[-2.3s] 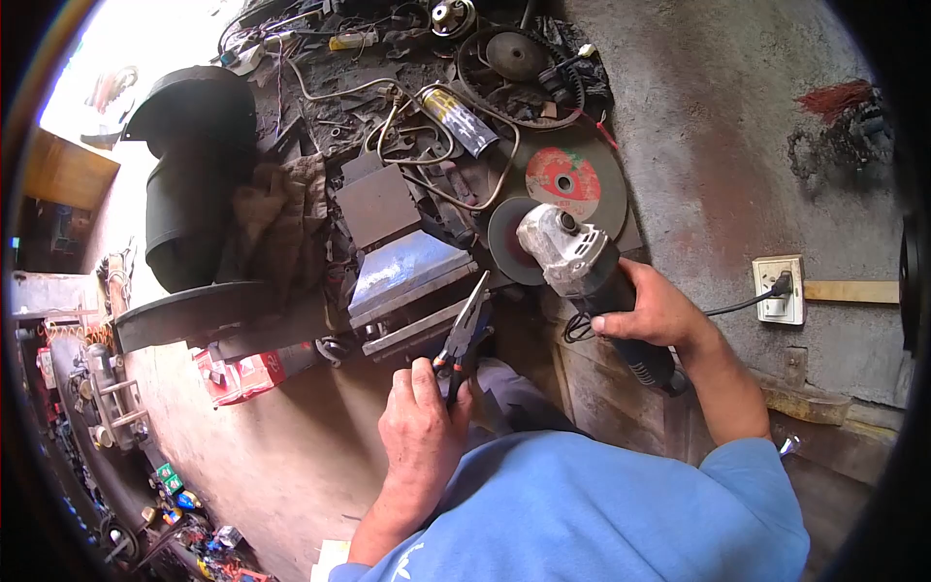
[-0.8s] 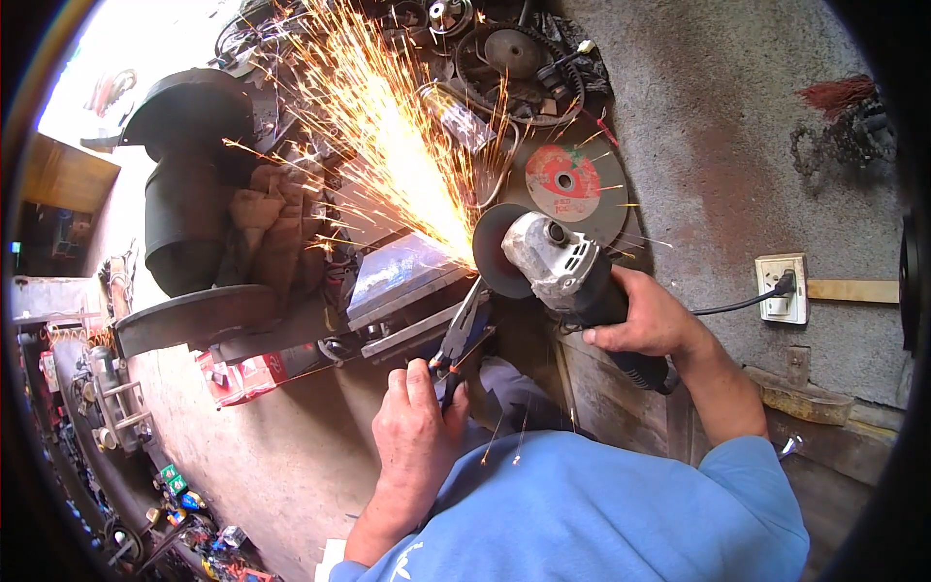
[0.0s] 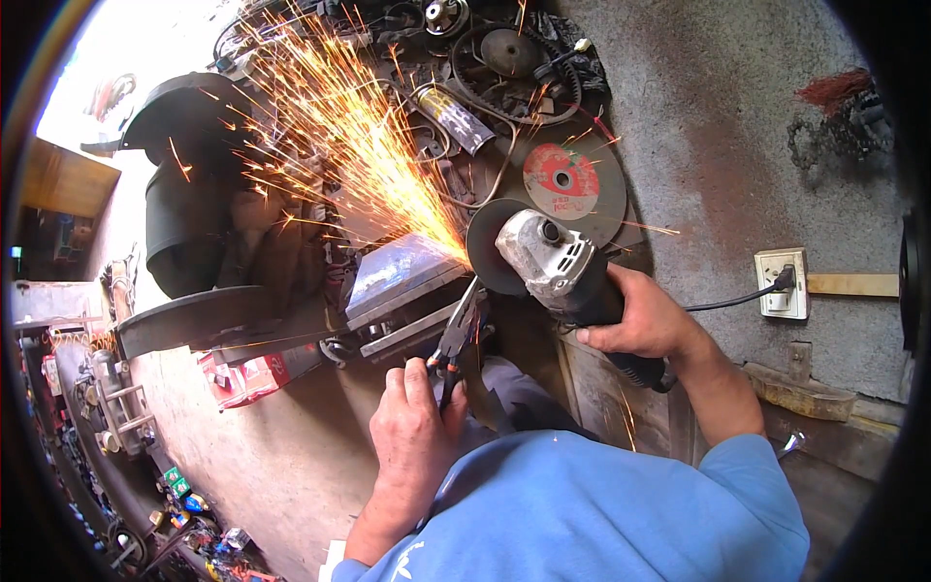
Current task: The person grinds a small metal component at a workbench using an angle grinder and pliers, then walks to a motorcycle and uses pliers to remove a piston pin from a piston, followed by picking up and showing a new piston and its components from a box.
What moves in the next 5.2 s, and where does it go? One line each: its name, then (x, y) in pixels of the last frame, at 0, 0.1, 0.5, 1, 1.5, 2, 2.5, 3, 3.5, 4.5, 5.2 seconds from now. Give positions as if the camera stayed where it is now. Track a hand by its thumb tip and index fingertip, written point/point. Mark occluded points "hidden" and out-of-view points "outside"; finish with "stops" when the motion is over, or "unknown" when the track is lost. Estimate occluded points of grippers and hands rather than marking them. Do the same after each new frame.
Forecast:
angle grinder: (575, 282) (577, 277) (584, 271) (593, 281) (592, 293) (592, 288) (597, 288) (588, 293) (589, 288) (584, 286) (592, 276)
left hand: (454, 392)/(419, 359) (455, 392)/(420, 359) (452, 391)/(422, 366) (426, 382)/(422, 360) (424, 380)/(424, 357) (428, 378)/(422, 358) (447, 392)/(416, 357) (443, 384)/(410, 349) stops
right hand: (583, 338)/(575, 279) (587, 334)/(578, 276) (588, 329)/(580, 274) (602, 344)/(592, 283) (599, 349)/(586, 293) (598, 345)/(587, 289) (608, 350)/(596, 291) (597, 350)/(585, 291) (599, 346)/(587, 288) (592, 343)/(581, 287) (599, 328)/(586, 277)

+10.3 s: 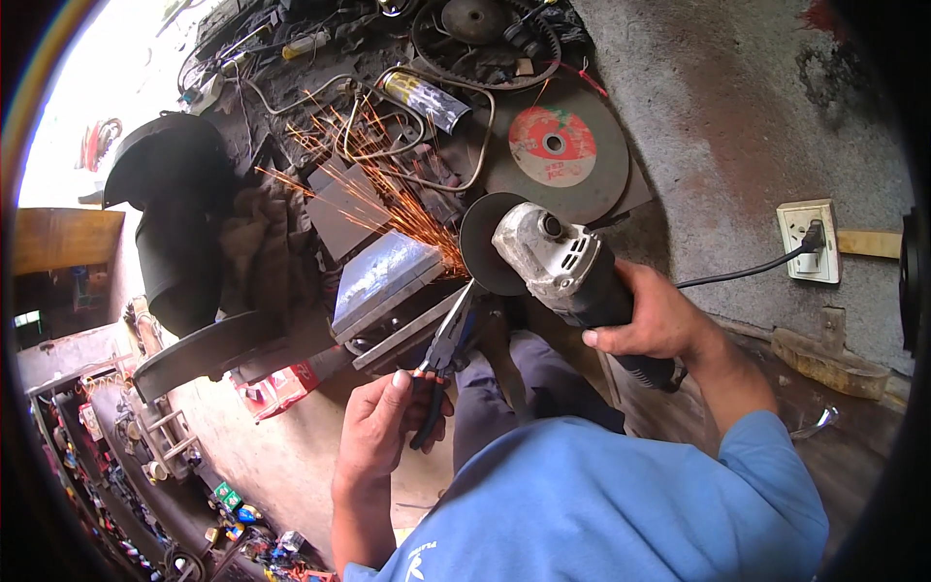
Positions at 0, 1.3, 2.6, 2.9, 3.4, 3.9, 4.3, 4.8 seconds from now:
angle grinder: (575, 279) (586, 258) (582, 276) (576, 280) (576, 281) (574, 281) (587, 269) (592, 273)
left hand: (398, 372)/(440, 383) (395, 372)/(434, 382) (430, 393)/(415, 361) (431, 393)/(412, 361) (434, 393)/(412, 360) (432, 394)/(409, 358) (432, 389)/(400, 356) (411, 383)/(399, 356)
right hand: (591, 343)/(577, 279) (595, 325)/(583, 270) (591, 341)/(577, 288) (590, 346)/(574, 290) (587, 345)/(577, 288) (586, 344)/(575, 289) (593, 331)/(585, 280) (601, 339)/(589, 291)

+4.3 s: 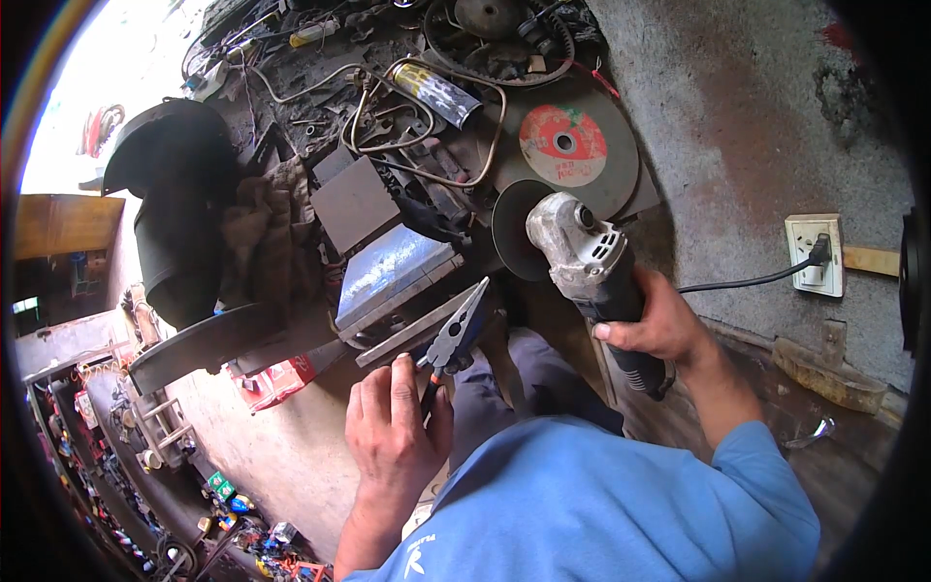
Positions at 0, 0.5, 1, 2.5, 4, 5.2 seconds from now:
needle-nose pliers: (442, 348) (434, 348) (422, 347) (410, 347) (438, 377) (448, 380)
left hand: (436, 388)/(406, 355) (415, 381)/(404, 354) (397, 377)/(394, 348) (400, 383)/(386, 351) (457, 416)/(491, 386) (470, 405)/(495, 398)
right hand: (601, 334)/(592, 283) (609, 343)/(598, 293) (608, 353)/(592, 291) (611, 340)/(599, 284) (610, 335)/(595, 285) (611, 325)/(593, 284)

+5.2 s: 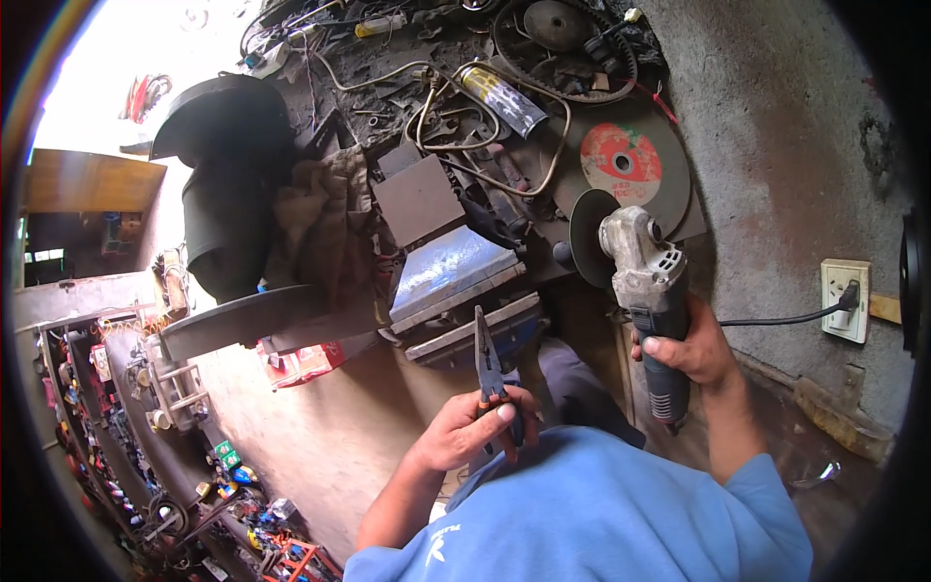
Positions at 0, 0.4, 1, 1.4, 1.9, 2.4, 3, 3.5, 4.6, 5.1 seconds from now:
angle grinder: (650, 285) (650, 285) (650, 285) (650, 286) (650, 293) (642, 298) (628, 303) (629, 301) (640, 305) (634, 312)
needle-nose pliers: (490, 381) (495, 380) (497, 375) (491, 370) (511, 354) (497, 351) (498, 350) (497, 348) (501, 350) (501, 356)
left hand: (509, 407)/(533, 404) (507, 403)/(523, 387) (497, 398)/(509, 389) (498, 396)/(497, 397) (472, 372)/(529, 388) (456, 359)/(508, 395) (457, 357)/(504, 392) (458, 356)/(503, 392) (482, 373)/(494, 385) (487, 381)/(487, 383)
right hand: (652, 346)/(639, 305) (651, 344)/(639, 304) (652, 346)/(640, 303) (649, 348)/(639, 300) (649, 352)/(642, 307) (650, 361)/(639, 309) (637, 363)/(626, 308) (635, 364)/(626, 308) (643, 367)/(637, 314) (639, 372)/(634, 317)

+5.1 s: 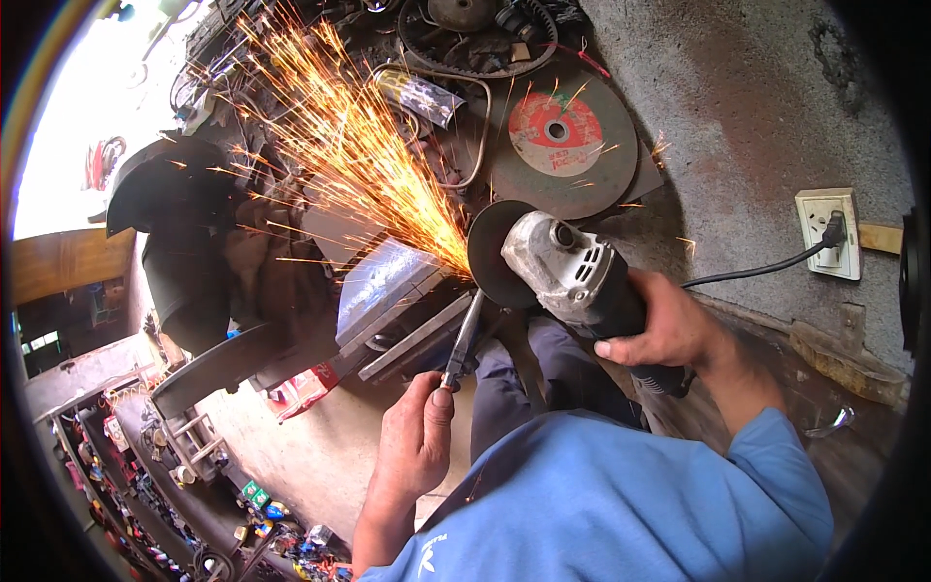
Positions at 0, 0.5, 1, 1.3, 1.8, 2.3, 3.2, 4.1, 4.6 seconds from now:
angle grinder: (588, 290) (593, 265) (586, 287) (584, 276) (608, 263) (597, 287) (598, 272) (590, 292) (583, 298)
needle-nose pliers: (457, 359) (454, 359) (449, 359) (448, 358) (429, 359) (435, 365) (425, 362) stops
left hand: (445, 389)/(450, 388) (444, 390)/(440, 380) (446, 393)/(436, 380) (450, 400)/(432, 380) (440, 402)/(409, 373) (429, 400)/(410, 380) (424, 398)/(404, 375) (400, 398)/(390, 359) (403, 401)/(396, 364)
right hand: (602, 353)/(591, 293) (605, 333)/(595, 274) (602, 353)/(588, 295) (599, 341)/(586, 283) (618, 334)/(606, 283) (609, 355)/(597, 297) (606, 340)/(596, 278) (605, 358)/(593, 301) (596, 364)/(579, 301)

